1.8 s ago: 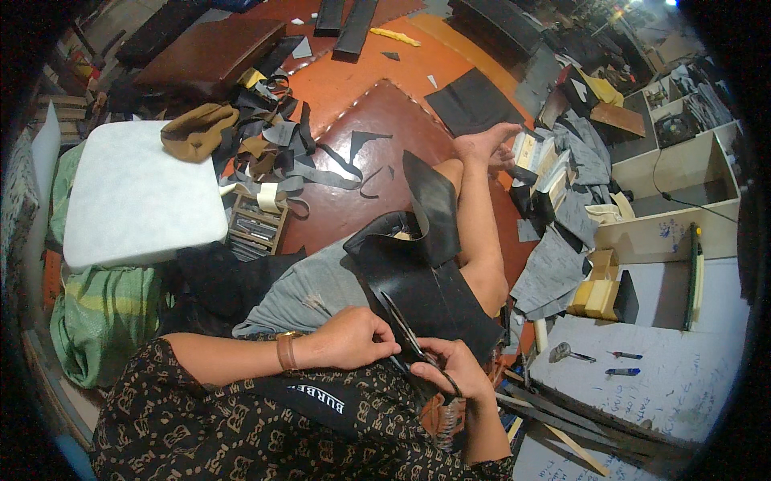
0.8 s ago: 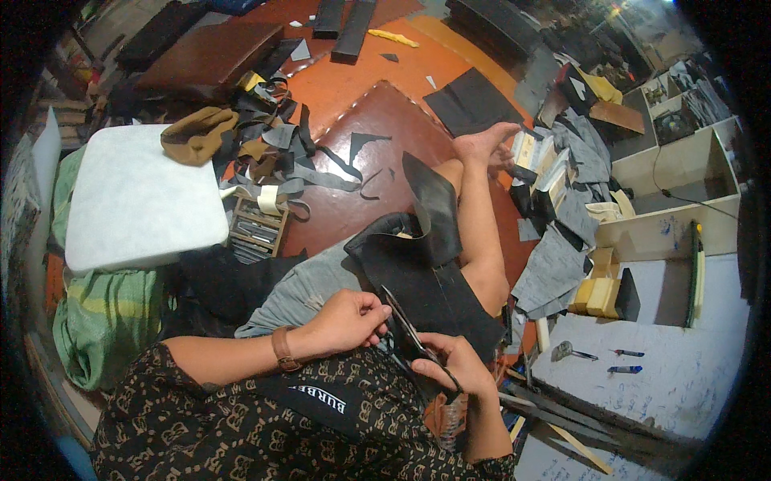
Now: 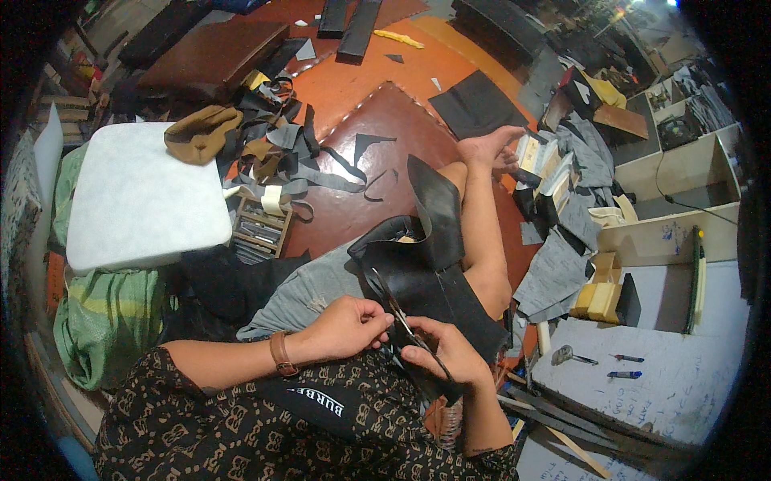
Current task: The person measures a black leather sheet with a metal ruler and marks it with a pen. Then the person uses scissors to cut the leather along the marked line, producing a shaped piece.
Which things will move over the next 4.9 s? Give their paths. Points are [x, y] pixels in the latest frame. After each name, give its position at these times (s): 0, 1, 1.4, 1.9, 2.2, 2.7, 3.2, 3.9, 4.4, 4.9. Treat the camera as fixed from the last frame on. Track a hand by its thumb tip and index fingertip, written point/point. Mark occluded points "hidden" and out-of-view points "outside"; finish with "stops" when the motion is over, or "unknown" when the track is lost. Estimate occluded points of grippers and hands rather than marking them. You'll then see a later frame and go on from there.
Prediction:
metal scissors: [404, 323] [401, 325] [392, 308] [385, 306] [492, 310] [537, 379] [493, 355] [498, 299] [501, 336] [479, 356]
black leather sheet: [428, 275] [428, 278] [427, 272] [432, 274] [420, 273] [439, 291] [434, 257] [486, 265] [518, 283] [483, 298]
wooden panel edged in black leather: [418, 289] hidden hidden hidden hidden hidden [432, 297] [442, 307] stops
thin leather offcut strip: [388, 340] [385, 344] [379, 337] [318, 245] [280, 180] [233, 86] stops
left hand: [392, 318]/[386, 334] [388, 324]/[377, 338] [387, 320]/[374, 334] [380, 329]/[369, 337] [187, 129]/[194, 123] [434, 225]/[408, 214] [386, 125]/[388, 118] [453, 135]/[472, 117] [523, 251]/[505, 233] [466, 294]/[450, 298]
right hand: [398, 353]/[397, 326] [393, 355]/[396, 327] [384, 341]/[386, 313] [377, 341]/[381, 314] [478, 332]/[477, 310] [527, 376]/[525, 371] [480, 354]/[483, 347] [483, 307]/[506, 291] [484, 331]/[506, 329] [455, 356]/[478, 348]

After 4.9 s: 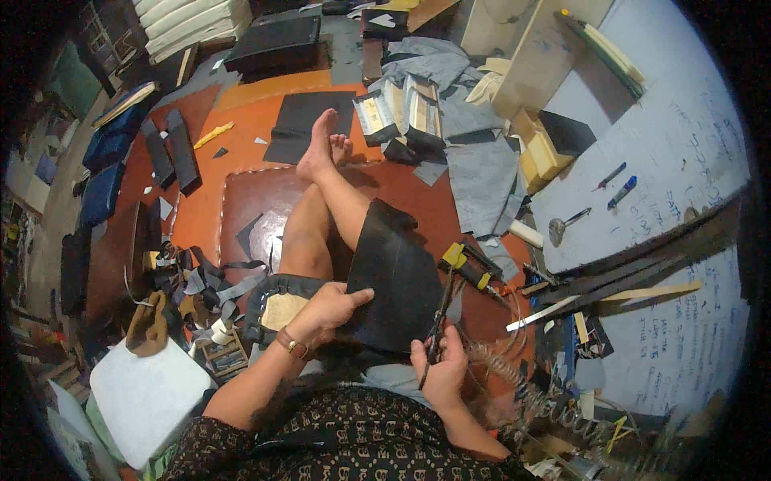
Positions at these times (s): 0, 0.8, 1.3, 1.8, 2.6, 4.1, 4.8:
metal scissors: [438, 325] [475, 360] [497, 226] [438, 306] [415, 402] [410, 398] [410, 396]
black leather sheet: [393, 279] [409, 310] [359, 185] [332, 306] [343, 311] stops
left hand: [373, 290]/[373, 301] [392, 331]/[396, 339] [328, 135]/[335, 117] [330, 322]/[338, 316] [364, 369]/[362, 347] stops
right hand: [414, 343]/[432, 320] [448, 384]/[464, 356] [461, 251]/[481, 215] [417, 328]/[429, 301] [423, 434]/[411, 410] [407, 422]/[400, 397] [410, 424]/[405, 407]

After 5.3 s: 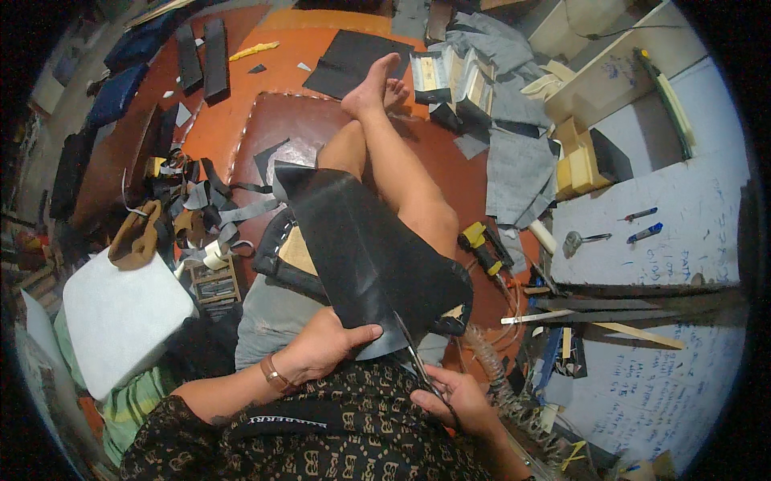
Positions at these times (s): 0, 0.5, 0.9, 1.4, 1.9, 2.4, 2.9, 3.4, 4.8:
metal scissors: [416, 358] [408, 342] [405, 338] [406, 337] [404, 336] [413, 343] [407, 332] stops
right hand: [410, 397]/[406, 372] [398, 378]/[401, 351] [396, 373]/[399, 354] [399, 371]/[398, 358] [399, 371]/[397, 357] [406, 379]/[410, 366] [399, 371]/[405, 346] [402, 368]/[408, 345] [404, 369]/[403, 351]

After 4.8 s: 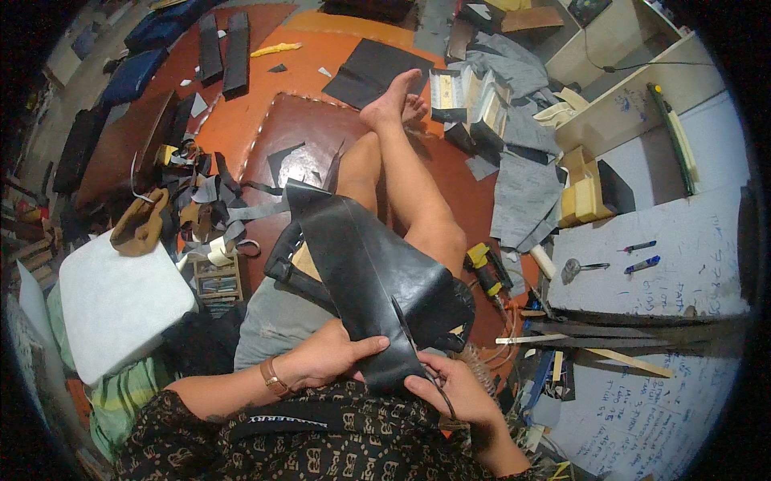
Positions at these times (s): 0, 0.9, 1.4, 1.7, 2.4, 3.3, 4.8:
left hand: [389, 341]/[388, 336] [391, 340]/[390, 336] [390, 341]/[389, 334] [382, 310]/[384, 308] [385, 338]/[383, 331] [385, 333]/[384, 326] [377, 330]/[376, 327]

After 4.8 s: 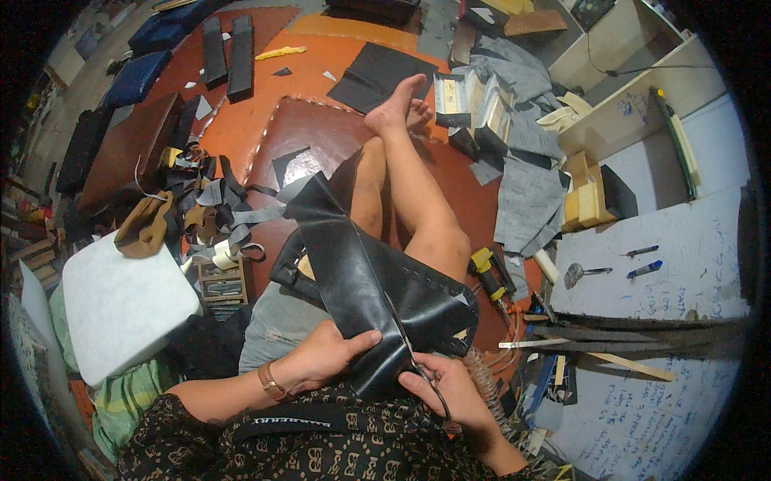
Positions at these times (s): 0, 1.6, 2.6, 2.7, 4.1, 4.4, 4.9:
black leather sheet: [361, 274] [349, 275] [350, 278] [350, 278] [344, 275] stops
right hand: [399, 380]/[398, 362] [399, 387]/[395, 359] [401, 390]/[397, 364] [401, 390]/[396, 364] [403, 399]/[399, 352] stops

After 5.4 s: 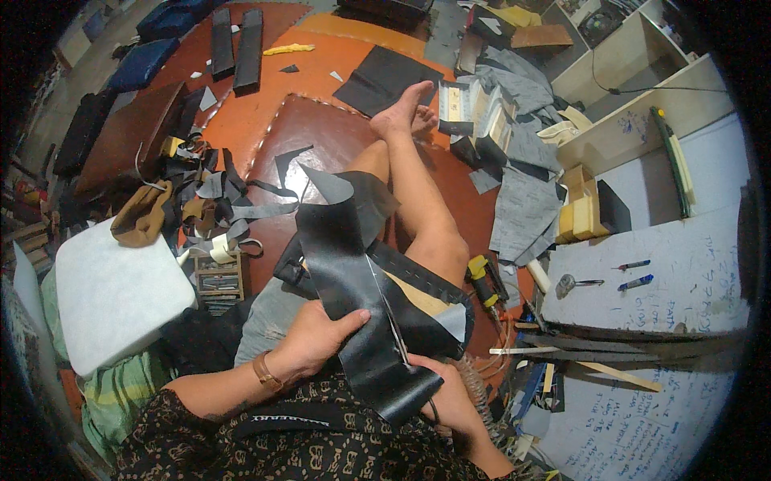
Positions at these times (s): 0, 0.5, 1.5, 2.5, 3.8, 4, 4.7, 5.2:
metal scissors: [400, 345] [398, 344] [397, 340] [396, 338] [406, 327] [404, 325] [443, 353] [413, 342]
black leather sheet: [347, 274] [346, 276] [348, 277] [348, 278] [351, 275] [351, 272] [384, 306] [383, 324]
left hand: [368, 315]/[366, 307] [366, 327]/[367, 323] [368, 337]/[368, 324] [368, 347]/[380, 331] [369, 346]/[377, 326] [349, 336]/[345, 320] [389, 230]/[377, 210] [333, 308]/[337, 330]
right hand: [405, 395]/[398, 358] [389, 378]/[392, 356] [388, 371]/[388, 351] [384, 364]/[387, 347] [388, 354]/[391, 336] [385, 355]/[390, 329] [418, 388]/[419, 339] [408, 384]/[392, 342]

